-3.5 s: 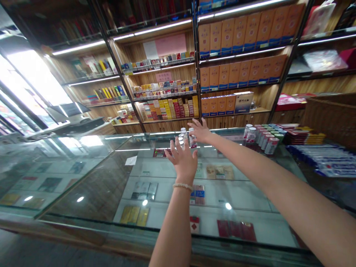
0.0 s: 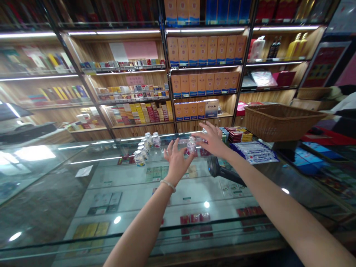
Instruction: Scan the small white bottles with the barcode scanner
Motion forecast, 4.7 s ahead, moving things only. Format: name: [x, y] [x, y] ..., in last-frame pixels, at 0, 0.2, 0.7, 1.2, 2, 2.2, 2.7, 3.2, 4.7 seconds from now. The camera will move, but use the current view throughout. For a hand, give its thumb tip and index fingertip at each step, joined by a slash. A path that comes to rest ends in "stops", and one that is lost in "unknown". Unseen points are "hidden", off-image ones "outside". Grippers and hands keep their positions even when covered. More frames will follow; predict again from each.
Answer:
small white bottle with pink label: [191, 146] [193, 149] [197, 150] [193, 150] [192, 149] [193, 149] [192, 150] [189, 149] [183, 148]
black handheld barcode scanner: [224, 172] [224, 172] [224, 172] [224, 172] [224, 172] [224, 172] [220, 168] [220, 158] [212, 165]
left hand: [192, 153]/[188, 151] [192, 156]/[189, 153] [193, 157]/[190, 150] [193, 156]/[187, 149] [190, 156]/[185, 150] [190, 156]/[186, 149] [189, 156]/[185, 150] [187, 155]/[183, 149] [182, 155]/[177, 149]
right hand: [196, 142]/[193, 135] [198, 146]/[193, 138] [201, 146]/[201, 143] [199, 143]/[200, 143] [208, 163]/[213, 142] [212, 178]/[219, 152] [216, 177]/[220, 165] [221, 167]/[219, 156] [210, 177]/[206, 166]

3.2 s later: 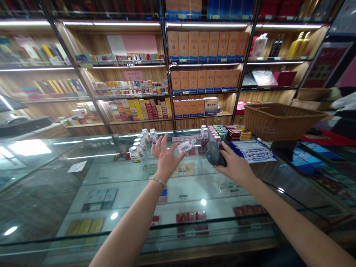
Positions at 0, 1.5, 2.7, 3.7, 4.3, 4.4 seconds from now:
black handheld barcode scanner: [217, 156] [209, 163] [206, 164] [205, 167] [208, 169] [208, 169]
right hand: [218, 165]/[217, 154] [207, 176]/[203, 164] [208, 171]/[205, 160] [205, 175]/[203, 163] [196, 144]/[198, 139] [194, 140]/[197, 140]

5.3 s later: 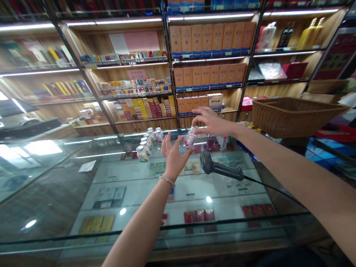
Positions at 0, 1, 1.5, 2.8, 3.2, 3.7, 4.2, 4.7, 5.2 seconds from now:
small white bottle with pink label: [190, 137] [183, 136] [184, 135] [204, 131] [209, 137] [210, 139] [211, 138] stops
left hand: [191, 147]/[183, 139] [186, 146]/[178, 143] [186, 146]/[179, 142] [201, 138]/[200, 137] [206, 142]/[206, 141] [207, 144]/[207, 143] [208, 143]/[207, 143] [208, 144]/[206, 142] [208, 144]/[207, 139]
right hand: [192, 134]/[192, 128] [184, 137]/[188, 131] [185, 137]/[187, 131] [205, 130]/[207, 128] [212, 136]/[213, 134] [214, 139]/[214, 136] [215, 140]/[213, 132] [214, 140]/[214, 132] [215, 138]/[214, 129]

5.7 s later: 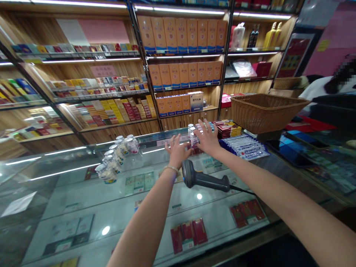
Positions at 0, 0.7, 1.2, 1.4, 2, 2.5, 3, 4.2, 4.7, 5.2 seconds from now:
left hand: [191, 150]/[190, 145] [193, 151]/[193, 147] [192, 151]/[193, 145] [190, 150]/[192, 144] [191, 150]/[191, 142] [186, 146]/[183, 137] [184, 144]/[178, 131] [163, 159]/[157, 143] [161, 166]/[155, 150] unknown
right hand: [197, 142]/[194, 132] [197, 126]/[195, 131] [196, 126]/[195, 129] [196, 125]/[194, 130] [194, 124]/[195, 133] [194, 128]/[193, 125] [196, 132]/[194, 123] [188, 153]/[185, 141] [188, 162]/[184, 148] [190, 161]/[184, 148]

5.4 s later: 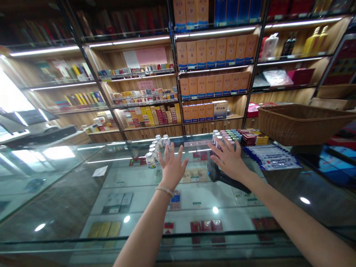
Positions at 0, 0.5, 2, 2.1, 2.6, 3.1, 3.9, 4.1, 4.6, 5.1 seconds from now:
small white bottle with pink label: [166, 141] [166, 141] [167, 143] [168, 144] [174, 150] [183, 154] [194, 151] stops
left hand: [186, 159]/[182, 147] [176, 158]/[170, 146] [168, 160]/[159, 148] [168, 160]/[159, 148] [169, 160]/[160, 148] [172, 159]/[163, 147] [190, 160]/[182, 149] [194, 160]/[185, 151] [191, 157]/[185, 152] [191, 158]/[187, 152]
right hand: [213, 155]/[208, 144] [194, 150]/[192, 140] [166, 144]/[165, 140] [166, 144]/[166, 141] [171, 147]/[171, 145] [181, 152]/[181, 150] [189, 142]/[198, 144] [189, 139]/[198, 143] [193, 140]/[200, 145] [208, 163]/[212, 142]

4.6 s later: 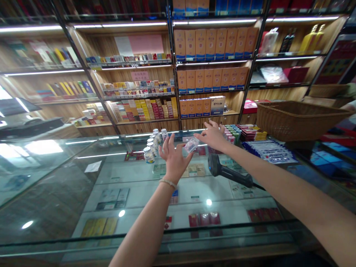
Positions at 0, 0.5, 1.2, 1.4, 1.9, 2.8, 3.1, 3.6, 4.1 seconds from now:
black handheld barcode scanner: [226, 171] [226, 171] [220, 168] [219, 167] [217, 151] [216, 164] [217, 165] [217, 162] [215, 163]
right hand: [193, 134]/[200, 140] [209, 157]/[213, 137] [218, 176]/[220, 161] [222, 175]/[221, 166] [219, 160]/[216, 154] [219, 177]/[212, 164] [219, 177]/[214, 163] [220, 172]/[218, 158] [221, 171]/[216, 159]

